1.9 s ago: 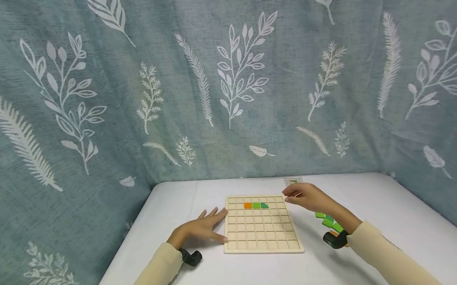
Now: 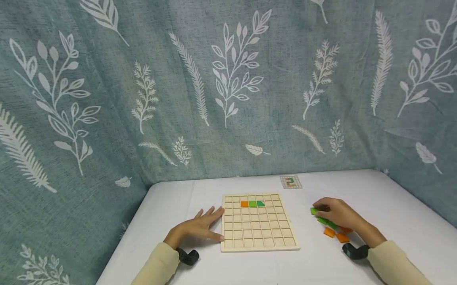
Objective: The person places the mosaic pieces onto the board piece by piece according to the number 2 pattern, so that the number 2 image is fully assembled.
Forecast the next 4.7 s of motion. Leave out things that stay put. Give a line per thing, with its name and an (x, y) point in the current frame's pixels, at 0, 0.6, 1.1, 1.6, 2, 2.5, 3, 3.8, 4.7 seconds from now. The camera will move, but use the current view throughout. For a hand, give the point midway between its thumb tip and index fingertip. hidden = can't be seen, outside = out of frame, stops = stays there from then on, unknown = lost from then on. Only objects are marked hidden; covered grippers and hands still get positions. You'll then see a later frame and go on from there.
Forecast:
light green square tile: (315, 211) (314, 211) (314, 210) (311, 207) (309, 207) (305, 205) (299, 203) (276, 201) (264, 205)
right hand: (315, 209) (314, 210) (313, 209) (311, 205) (309, 205) (306, 203) (299, 202) (277, 199) (266, 204)

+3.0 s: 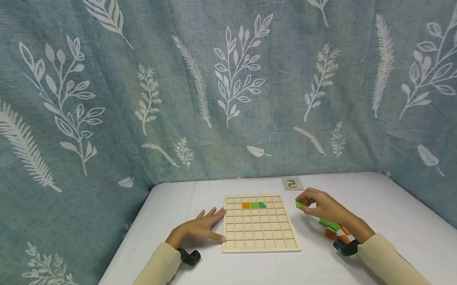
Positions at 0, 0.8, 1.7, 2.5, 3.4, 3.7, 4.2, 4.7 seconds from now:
light green square tile: (300, 204) (277, 202) (266, 206) (262, 212) stops
right hand: (300, 204) (279, 200) (268, 205) (266, 210) (266, 210) (267, 210) (266, 209) (271, 203)

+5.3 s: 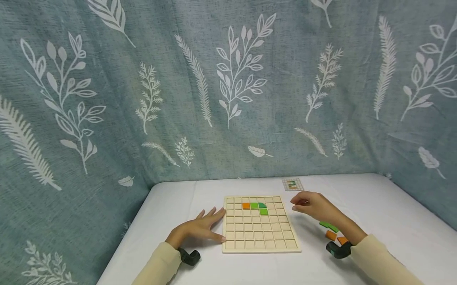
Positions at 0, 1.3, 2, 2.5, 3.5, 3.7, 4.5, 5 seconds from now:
dark green quarter-circle tile: (326, 217) (326, 217) (326, 218) (327, 216) (327, 212) (323, 212) (300, 207) (282, 207)
right hand: (294, 203) (327, 215) (327, 216) (326, 216) (324, 212) (322, 212) (299, 207) (283, 206)

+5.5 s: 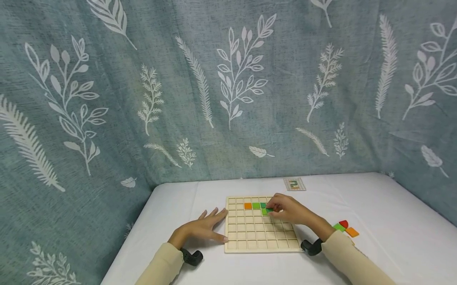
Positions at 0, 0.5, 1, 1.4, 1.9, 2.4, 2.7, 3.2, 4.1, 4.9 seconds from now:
dark green quarter-circle tile: (270, 209) (268, 213) (266, 216) stops
right hand: (272, 209) (270, 212) (268, 216) (268, 217) (268, 217) (269, 217) (269, 217) (269, 217) (285, 207) (317, 212)

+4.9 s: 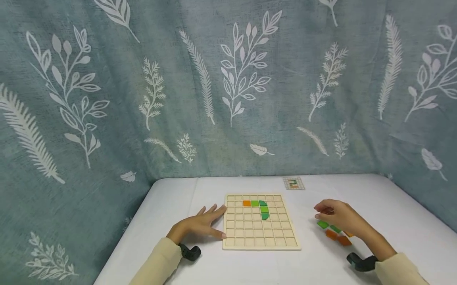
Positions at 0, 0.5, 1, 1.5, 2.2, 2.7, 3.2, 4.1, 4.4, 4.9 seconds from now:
light green square tile: (323, 224) (322, 222) (322, 222) (322, 218) (318, 215) (313, 214) (302, 211) (276, 207) (268, 209) (261, 211)
right hand: (316, 211) (322, 221) (322, 222) (321, 217) (316, 214) (313, 213) (303, 209) (279, 206) (272, 207) (263, 210)

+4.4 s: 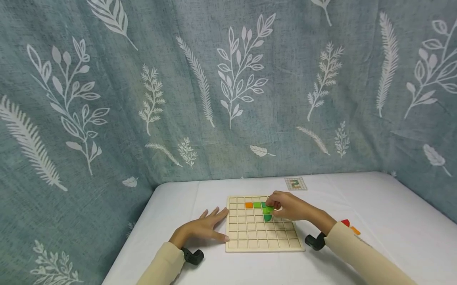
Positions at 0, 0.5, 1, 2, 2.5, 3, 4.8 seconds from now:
light green square tile: (269, 210) (262, 212) (259, 215) stops
right hand: (273, 208) (264, 211) (262, 213) (261, 216) stops

